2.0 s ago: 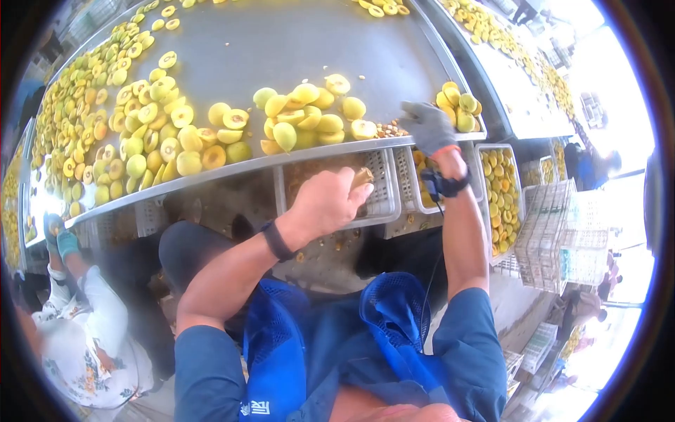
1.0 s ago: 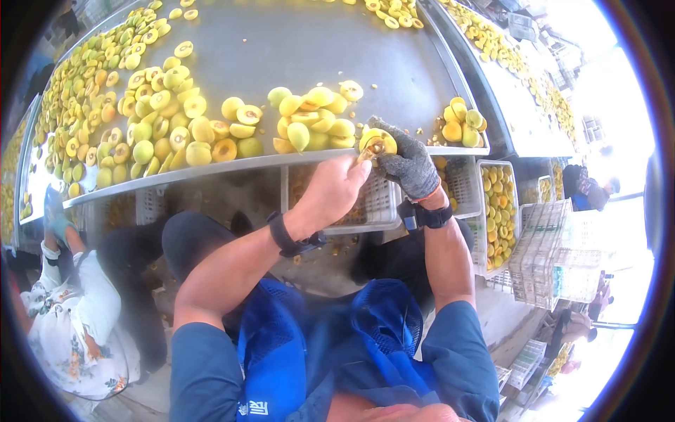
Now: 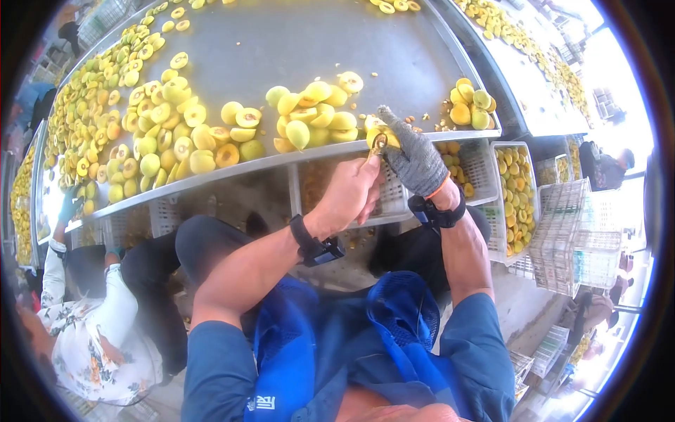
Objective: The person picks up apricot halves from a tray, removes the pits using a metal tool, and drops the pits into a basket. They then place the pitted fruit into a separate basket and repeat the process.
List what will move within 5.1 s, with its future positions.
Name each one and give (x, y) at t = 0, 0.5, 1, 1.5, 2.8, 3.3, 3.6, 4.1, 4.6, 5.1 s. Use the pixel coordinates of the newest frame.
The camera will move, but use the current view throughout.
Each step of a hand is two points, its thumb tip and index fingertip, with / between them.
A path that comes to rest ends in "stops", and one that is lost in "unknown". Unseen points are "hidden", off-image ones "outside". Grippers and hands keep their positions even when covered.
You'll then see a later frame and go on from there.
metal pitting tool with wooden handle: (374, 152) (383, 165) (382, 162) (387, 176) (371, 169) (357, 155) (344, 143) (369, 145) (372, 142) (377, 148)
yellow apricot half: (382, 138) (394, 150) (392, 136) (392, 147) hidden hidden hidden hidden hidden hidden
yellow apricot half: (350, 82) (350, 82) (350, 82) (350, 82) (350, 82) (349, 81) (359, 79) (382, 125) (382, 126) (388, 132)
left hand: (375, 157)/(382, 185) (385, 170)/(378, 193) (375, 152)/(386, 182) (385, 164)/(386, 197) (372, 177)/(357, 187) (361, 161)/(349, 174) (348, 149)/(345, 168) (373, 151)/(372, 173) (379, 150)/(379, 172) (379, 154)/(376, 165)
right hand: (386, 147)/(382, 111) (393, 155)/(382, 124) (397, 148)/(394, 118) (394, 155)/(388, 125) (462, 140)/(469, 125) (347, 86)/(340, 67) (358, 85)/(358, 70) (383, 135)/(390, 106) (386, 134)/(396, 105) (389, 139)/(395, 109)

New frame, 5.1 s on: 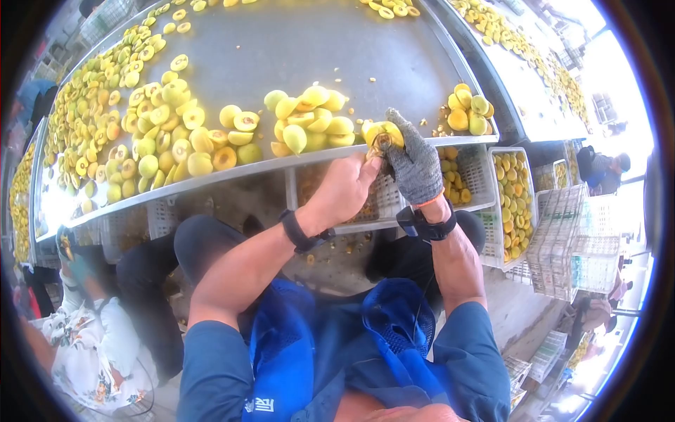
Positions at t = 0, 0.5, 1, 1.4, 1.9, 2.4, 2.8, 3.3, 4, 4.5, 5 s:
metal pitting tool with wooden handle: (373, 153) (380, 154) (378, 154) (378, 170) (384, 170) (378, 175) (380, 180) (383, 191) (365, 179) (378, 189) (367, 180)
yellow apricot half: (384, 137) (391, 140) (387, 140) (393, 144) (394, 148) (397, 145) (396, 149) (400, 162) (431, 145) hidden hidden
yellow apricot half: (368, 129) (368, 129) (368, 129) (368, 129) (368, 129) (368, 129) (368, 129) (368, 129) (368, 129) (368, 129) (394, 134)
left hand: (375, 159)/(372, 170) (382, 161)/(380, 189) (379, 159)/(377, 184) (377, 161)/(375, 191) (381, 162)/(378, 195) (378, 160)/(380, 190) (378, 166)/(379, 196) (382, 176)/(380, 206) (367, 188)/(345, 190) (383, 202)/(359, 198) (373, 194)/(352, 192)
right hand: (385, 144)/(391, 114) (390, 145)/(395, 114) (385, 143)/(391, 114) (389, 148)/(386, 121) (390, 150)/(388, 127) (386, 154)/(384, 122) (385, 156)/(388, 125) (392, 167)/(383, 136) (427, 148)/(429, 124) (395, 130)/(398, 113) (364, 132)/(364, 118)

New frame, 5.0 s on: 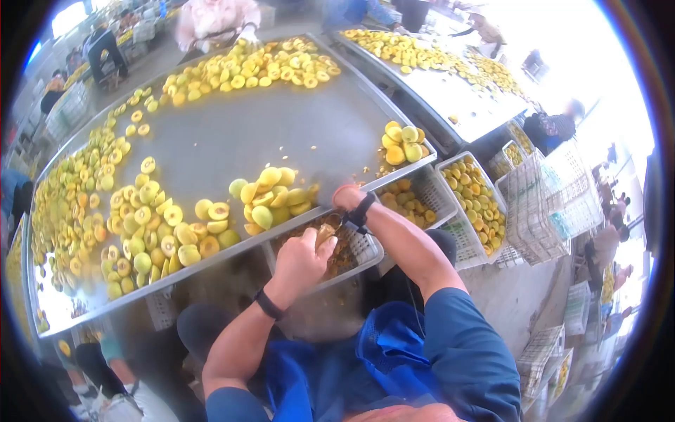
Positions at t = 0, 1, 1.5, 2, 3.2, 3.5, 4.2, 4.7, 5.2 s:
metal pitting tool with wooden handle: (326, 232) (347, 247) (350, 252) (348, 252) (344, 241) (347, 239) (339, 227) stops
yellow apricot half: (343, 188) (388, 183) (381, 187) (375, 192) (421, 44) (346, 130) (346, 165) stops
left hand: (333, 241)/(318, 245) (357, 252)/(340, 254) (357, 259)/(337, 261) (358, 262)/(341, 255) (356, 250)/(342, 245) (355, 249)/(341, 246) (343, 231)/(337, 243) (345, 235)/(339, 245) (346, 234)/(340, 239)
right hand: (317, 195)/(314, 184) (385, 183)/(381, 174) (379, 190)/(375, 174) (374, 194)/(367, 185) (419, 44)/(439, 33) (344, 136)/(336, 121) (344, 167)/(340, 158) (341, 173)/(336, 161) (340, 175)/(337, 160)

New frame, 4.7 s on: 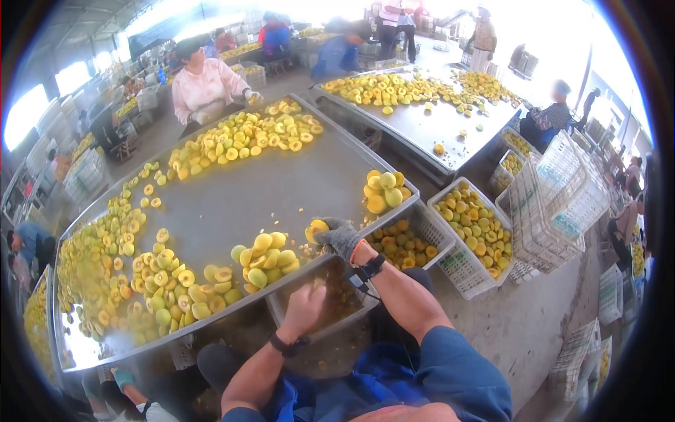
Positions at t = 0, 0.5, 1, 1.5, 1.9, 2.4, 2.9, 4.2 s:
metal pitting tool with wooden handle: (317, 285) (316, 282) (293, 268) (264, 264) (268, 258) (268, 260) (297, 274) (317, 258)
yellow apricot half: (316, 231) (315, 231) (304, 239) (285, 259) (290, 260) (293, 259) (315, 229) (315, 239)
left hand: (321, 289)/(318, 297) (322, 287)/(319, 291) (297, 272)/(300, 282) (274, 260)/(278, 271) (277, 262)/(281, 273) (283, 265)/(288, 271) (308, 275)/(306, 279) (314, 259)/(323, 278)
right hand: (314, 234)/(311, 223) (313, 236)/(310, 223) (305, 251)/(299, 225) (304, 263)/(285, 247) (299, 269)/(283, 253) (297, 271)/(290, 246) (315, 241)/(319, 213) (316, 249)/(316, 224)

